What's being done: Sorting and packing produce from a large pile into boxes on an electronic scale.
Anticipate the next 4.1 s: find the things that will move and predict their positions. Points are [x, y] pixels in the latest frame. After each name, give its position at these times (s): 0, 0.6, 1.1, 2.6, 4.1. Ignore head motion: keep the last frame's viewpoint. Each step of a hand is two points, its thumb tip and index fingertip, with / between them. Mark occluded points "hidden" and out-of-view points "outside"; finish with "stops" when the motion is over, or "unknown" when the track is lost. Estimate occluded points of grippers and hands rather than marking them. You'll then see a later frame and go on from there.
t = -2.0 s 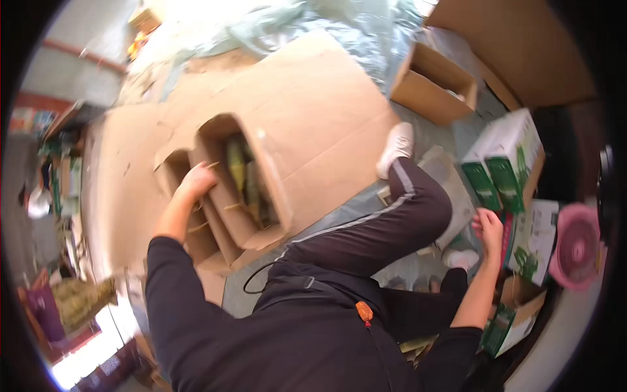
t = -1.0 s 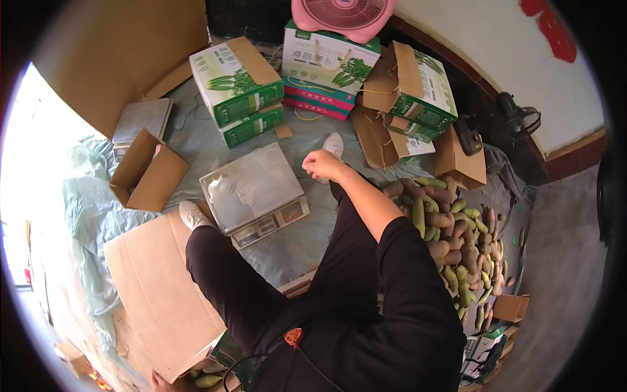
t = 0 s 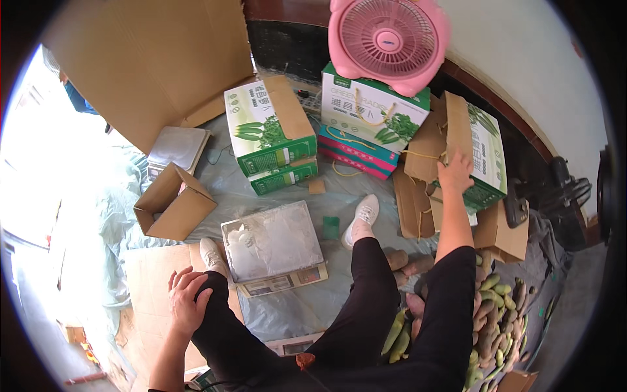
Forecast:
open green-and-white carton with yellow handles: [468, 149] [479, 189] [483, 198] [181, 198] [252, 229]
right hand: [443, 165]/[461, 151] [508, 227]/[514, 212] [532, 236]/[536, 226] [300, 309]/[302, 292] [374, 349]/[372, 349]

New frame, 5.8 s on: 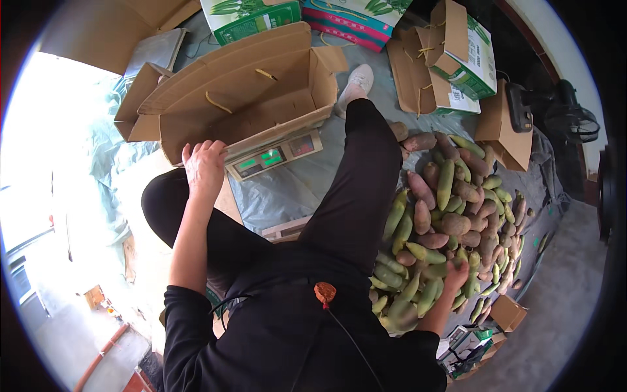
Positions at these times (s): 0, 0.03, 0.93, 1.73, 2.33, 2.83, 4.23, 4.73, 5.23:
green radish: [441, 269] [444, 264] [267, 101] [284, 111] [296, 118] stops
green radish: [425, 253] [425, 253] [425, 253] [425, 253] [407, 231] [422, 193] [251, 117] stops
left hand: [222, 153]/[222, 149] [221, 153]/[222, 149] [222, 156]/[222, 151] [220, 154]/[220, 148] [222, 159]/[223, 153] [224, 157]/[224, 153] [217, 154]/[216, 146] [213, 152]/[212, 146] [209, 151]/[208, 145]
right hand: [449, 263]/[460, 257] [455, 258]/[465, 253] [262, 97]/[279, 76] [426, 191]/[433, 185] [396, 222]/[400, 211] [419, 195]/[432, 181] [417, 148]/[423, 142] [401, 251]/[407, 237] [399, 256]/[404, 244]

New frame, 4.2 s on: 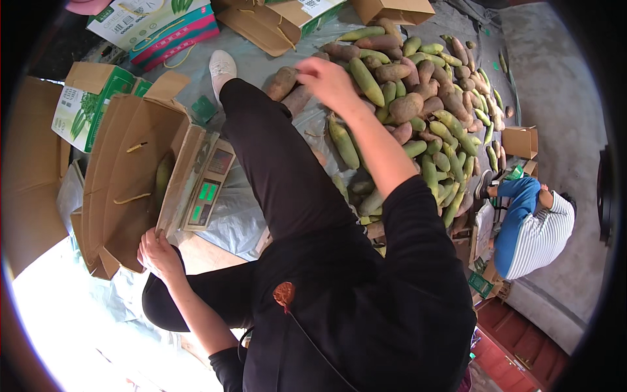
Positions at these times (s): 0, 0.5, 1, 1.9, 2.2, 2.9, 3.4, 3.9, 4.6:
green radish: [410, 150] [410, 150] [407, 151] [402, 141] [387, 127] [170, 117] [168, 139] [166, 155] [166, 155]
right hand: [297, 80]/[299, 70] [378, 168]/[374, 152] [381, 173]/[378, 160] [400, 143]/[398, 133] [401, 119]/[403, 110] [163, 106]/[155, 85] [141, 198]/[129, 181] [325, 106]/[325, 99] [354, 156]/[359, 149]

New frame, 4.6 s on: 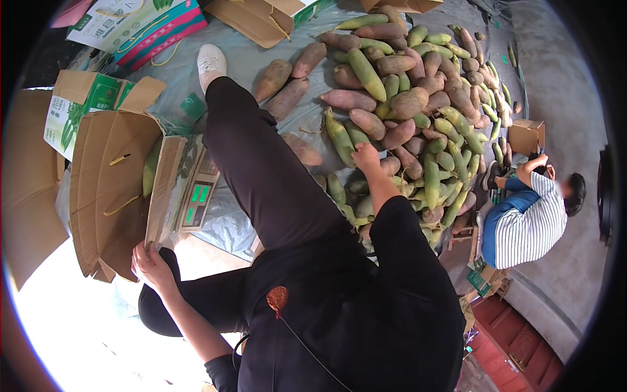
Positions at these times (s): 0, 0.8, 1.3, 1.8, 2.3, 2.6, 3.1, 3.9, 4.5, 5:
green radish: [340, 140] [317, 141] [326, 141] [345, 127] [194, 43] [119, 199] [140, 200] stops
large green radish: hidden hidden hidden hidden hidden [400, 166] [400, 166] [409, 145] [395, 117] [201, 43]
right hand: [351, 153]/[356, 145] [308, 133]/[312, 118] [299, 134]/[302, 132] [349, 115]/[348, 112] [188, 41]/[165, 39] [104, 206]/[96, 186] [284, 87]/[284, 76] [390, 135]/[388, 131] [396, 125]/[398, 107] [238, 39]/outside

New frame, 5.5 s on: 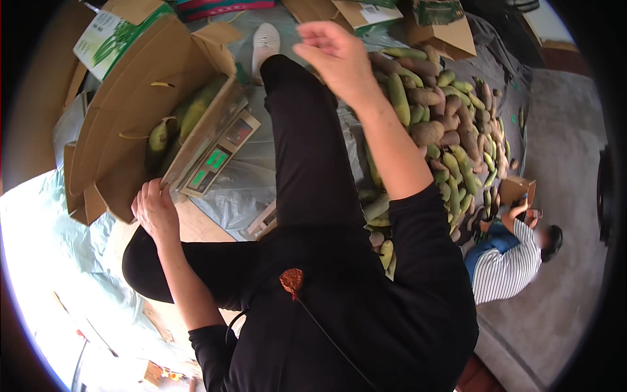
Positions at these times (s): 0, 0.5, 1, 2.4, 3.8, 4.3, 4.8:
reddish sweet potato: hidden hidden [410, 157] [198, 49] [152, 169] stops
left hand: [164, 188]/[160, 182] [160, 190]/[155, 185] [159, 192]/[154, 186] [169, 186]/[164, 177] [120, 214]/[114, 204] stops
right hand: [297, 52]/[301, 32] [397, 128]/[403, 123] [395, 170]/[401, 156] [171, 101]/[164, 37] [375, 145]/[377, 140] [364, 86]/[364, 86] outside

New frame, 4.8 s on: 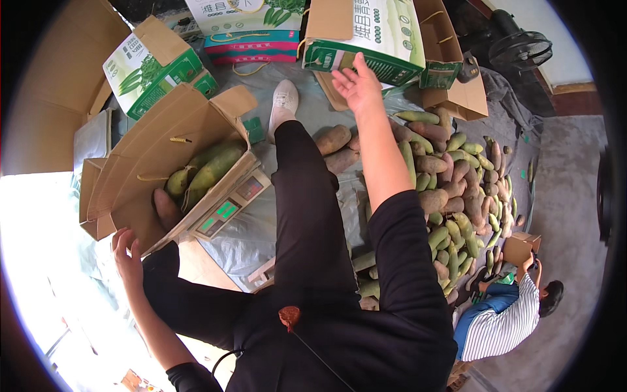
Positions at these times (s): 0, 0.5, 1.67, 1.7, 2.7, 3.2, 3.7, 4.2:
green-and-white radish carton: [364, 41] [372, 24] [370, 12] stops
green-and-white radish carton: [439, 44] [439, 44] [438, 36] [438, 35] [474, 69] hidden [54, 73] [124, 56]
left hand: [134, 244]/[130, 233] [135, 243]/[132, 232] [129, 240]/[127, 230] [129, 240]/[127, 230] [139, 239]/[135, 232] [140, 248]/[136, 241] [137, 256]/[134, 250] [139, 259]/[136, 251]
right hand: [358, 53]/[354, 63] [367, 37]/[378, 38] [438, 73]/[442, 72] [441, 74]/[444, 73] [572, 135]/[568, 128] unknown

